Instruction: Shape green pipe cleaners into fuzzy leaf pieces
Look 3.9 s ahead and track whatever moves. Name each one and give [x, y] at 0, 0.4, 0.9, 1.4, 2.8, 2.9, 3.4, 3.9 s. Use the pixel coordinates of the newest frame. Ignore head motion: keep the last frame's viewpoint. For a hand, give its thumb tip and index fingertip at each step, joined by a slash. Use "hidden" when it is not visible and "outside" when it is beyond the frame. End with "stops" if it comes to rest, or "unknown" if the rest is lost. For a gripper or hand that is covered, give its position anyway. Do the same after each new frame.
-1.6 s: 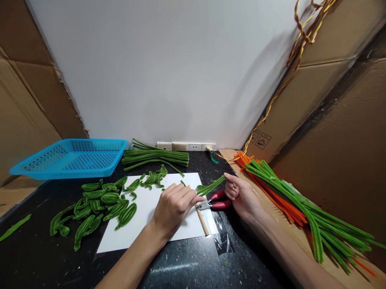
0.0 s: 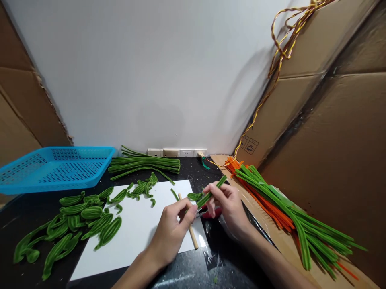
folded green pipe cleaner strands: [211, 193] [215, 193] [215, 194] [222, 198] [219, 216] [218, 222] [211, 220] [208, 199]
left hand: [198, 204]/[193, 222] [202, 209]/[202, 222] [199, 207]/[200, 223] [202, 208]/[203, 219] [193, 198]/[192, 205] [190, 195]/[189, 205] [194, 198]/[190, 202] [202, 207]/[192, 211]
right hand: [210, 183]/[207, 195] [206, 186]/[211, 210] [206, 190]/[211, 211] [208, 194]/[210, 215] [202, 203]/[205, 217] [201, 207]/[204, 220] [198, 207]/[196, 213] [206, 192]/[205, 203]

